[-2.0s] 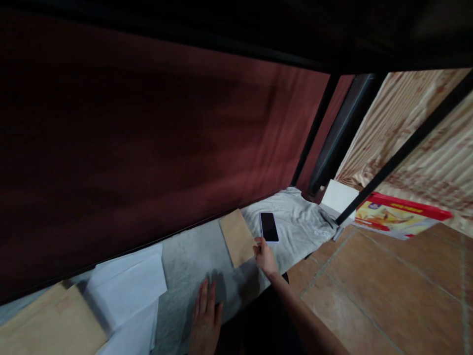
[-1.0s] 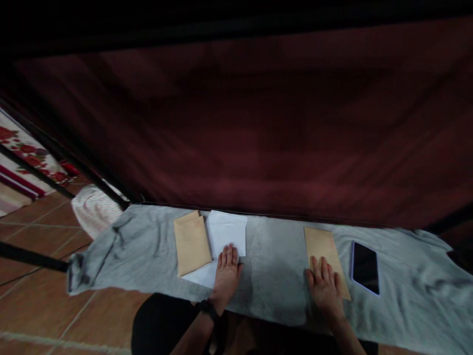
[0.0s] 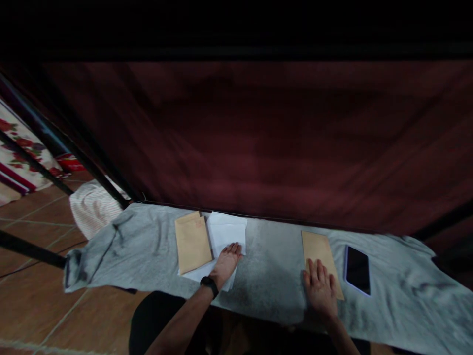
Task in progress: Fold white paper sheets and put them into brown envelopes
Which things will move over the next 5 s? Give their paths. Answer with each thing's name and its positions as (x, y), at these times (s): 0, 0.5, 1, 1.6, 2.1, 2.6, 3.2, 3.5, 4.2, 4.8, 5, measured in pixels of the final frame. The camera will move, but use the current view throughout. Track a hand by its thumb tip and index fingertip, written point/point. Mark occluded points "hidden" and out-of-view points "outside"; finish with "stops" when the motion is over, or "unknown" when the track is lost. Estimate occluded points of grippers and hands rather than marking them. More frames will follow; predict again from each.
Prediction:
folded white paper sheet: (228, 238) (229, 239) (264, 268) (275, 269) (282, 264) (277, 274) (275, 269) (274, 270) (272, 269) (275, 270) (275, 272)
left hand: (239, 256)/(242, 248) (239, 253)/(245, 248) (281, 299)/(286, 290) (256, 258)/(254, 255) (250, 263)/(249, 266) (244, 296)/(257, 300) (242, 290)/(256, 289) (242, 290)/(255, 291) (262, 254)/(259, 240) (268, 289)/(270, 271) (254, 305)/(258, 282)

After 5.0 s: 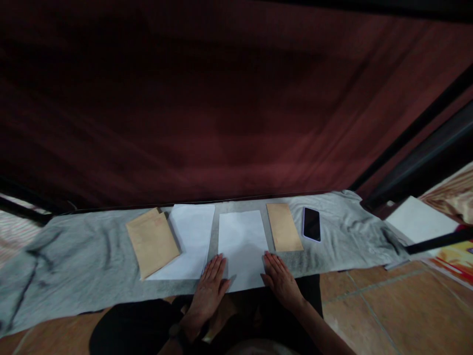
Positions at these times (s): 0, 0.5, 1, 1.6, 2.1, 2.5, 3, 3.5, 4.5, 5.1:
folded white paper sheet: (242, 248) (243, 249) (241, 242) (239, 235) stops
left hand: (228, 282)/(228, 261) (212, 287)/(230, 277) (222, 266)/(226, 262) (220, 240)/(220, 243) (219, 235)/(216, 234) (220, 234)/(217, 233) (232, 237)/(233, 225) (235, 238)/(237, 225) (241, 232)/(238, 221) (232, 242)/(230, 229)
right hand: (266, 278)/(263, 259) (280, 281)/(263, 268) (269, 259)/(265, 258) (261, 234)/(261, 235) (259, 228)/(261, 227) (243, 234)/(243, 222) (243, 238)/(243, 224) (234, 228)/(232, 220) (249, 231)/(251, 219) (236, 235)/(235, 225)

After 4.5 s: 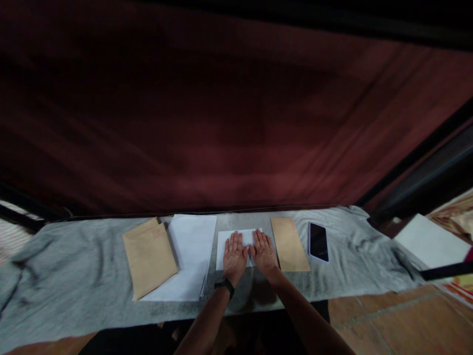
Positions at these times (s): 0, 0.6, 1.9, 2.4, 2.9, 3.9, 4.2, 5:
folded white paper sheet: (242, 248) (242, 248) (242, 248) (240, 248) (253, 245) (248, 275) (247, 275) (244, 258)
left hand: (245, 248)/(241, 235) (234, 258)/(233, 244) (231, 264)/(226, 250) (229, 256)/(226, 259) (235, 267)/(243, 258) (255, 270)/(258, 257) (226, 279)/(233, 265) (229, 268)/(231, 271)
right hand: (253, 247)/(255, 234) (239, 251)/(238, 239) (252, 250)/(254, 236) (253, 250)/(253, 237) unknown

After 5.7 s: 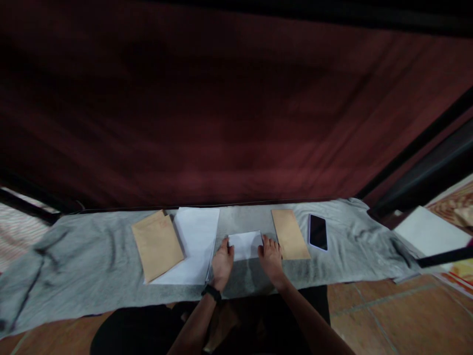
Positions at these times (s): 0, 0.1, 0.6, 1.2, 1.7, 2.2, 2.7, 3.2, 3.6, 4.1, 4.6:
left hand: (231, 248)/(228, 240) (231, 247)/(228, 240) (232, 247)/(229, 239) (238, 256)/(241, 240) (238, 254)/(236, 239) (247, 262)/(246, 246) (234, 265)/(237, 249) (250, 256)/(252, 242) (239, 249)/(237, 235) (234, 251)/(232, 238) (235, 243)/(232, 240)
right hand: (263, 247)/(264, 238) (263, 247)/(263, 237) (248, 253)/(248, 239) (239, 247)/(237, 236) (254, 246)/(255, 233) (257, 248)/(257, 234) (240, 262)/(239, 247) (258, 265)/(258, 249) (258, 265)/(258, 249) (249, 250)/(250, 237) (250, 251)/(251, 236)

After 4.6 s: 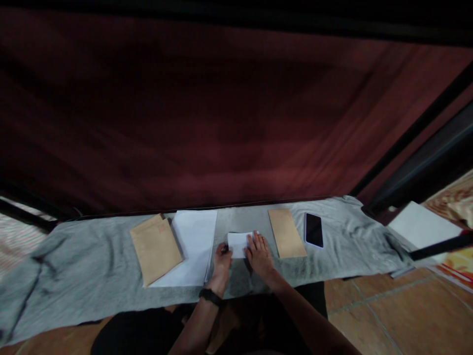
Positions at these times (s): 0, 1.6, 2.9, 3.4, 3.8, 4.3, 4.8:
left hand: (233, 244)/(230, 241) (232, 255)/(230, 242) (238, 257)/(236, 242) (240, 257)/(238, 242) (239, 257)/(236, 242) (244, 258)/(244, 243) (238, 269)/(236, 252)
right hand: (248, 251)/(249, 237) (251, 255)/(249, 242) (252, 256)/(253, 242) (254, 256)/(255, 241) (250, 259)/(249, 246) (257, 271)/(257, 254) (259, 273)/(258, 255)

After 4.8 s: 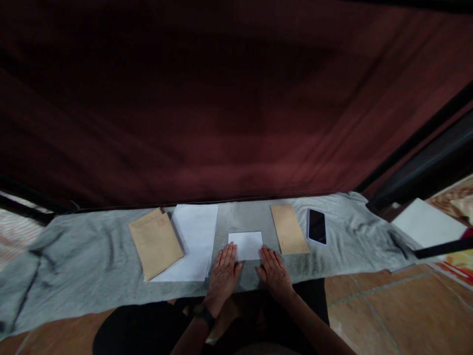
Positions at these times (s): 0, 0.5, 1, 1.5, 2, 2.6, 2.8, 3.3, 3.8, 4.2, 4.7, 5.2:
folded white paper sheet: (245, 246) (244, 247) (245, 245) (244, 242) (246, 241) (247, 245) (248, 246) (247, 247) (248, 247) (245, 247) (252, 229) (247, 253)
left hand: (239, 265)/(237, 248) (238, 265)/(241, 249) (234, 261)/(240, 250) (232, 254)/(237, 253) (236, 244)/(235, 248) (237, 253)/(238, 244) (249, 255)/(249, 240) (255, 265)/(251, 243) (253, 262)/(252, 244) (252, 261)/(254, 244) (235, 252)/(226, 239) (233, 252)/(236, 247)
right hand: (261, 269)/(260, 251) (251, 249)/(249, 236) (248, 264)/(249, 248) (257, 254)/(251, 249) (261, 235)/(258, 229) (248, 258)/(246, 244) (250, 258)/(247, 245) (255, 265)/(254, 247) (264, 273)/(261, 257) (259, 243)/(255, 233) (260, 240)/(259, 243) (264, 248)/(265, 238)

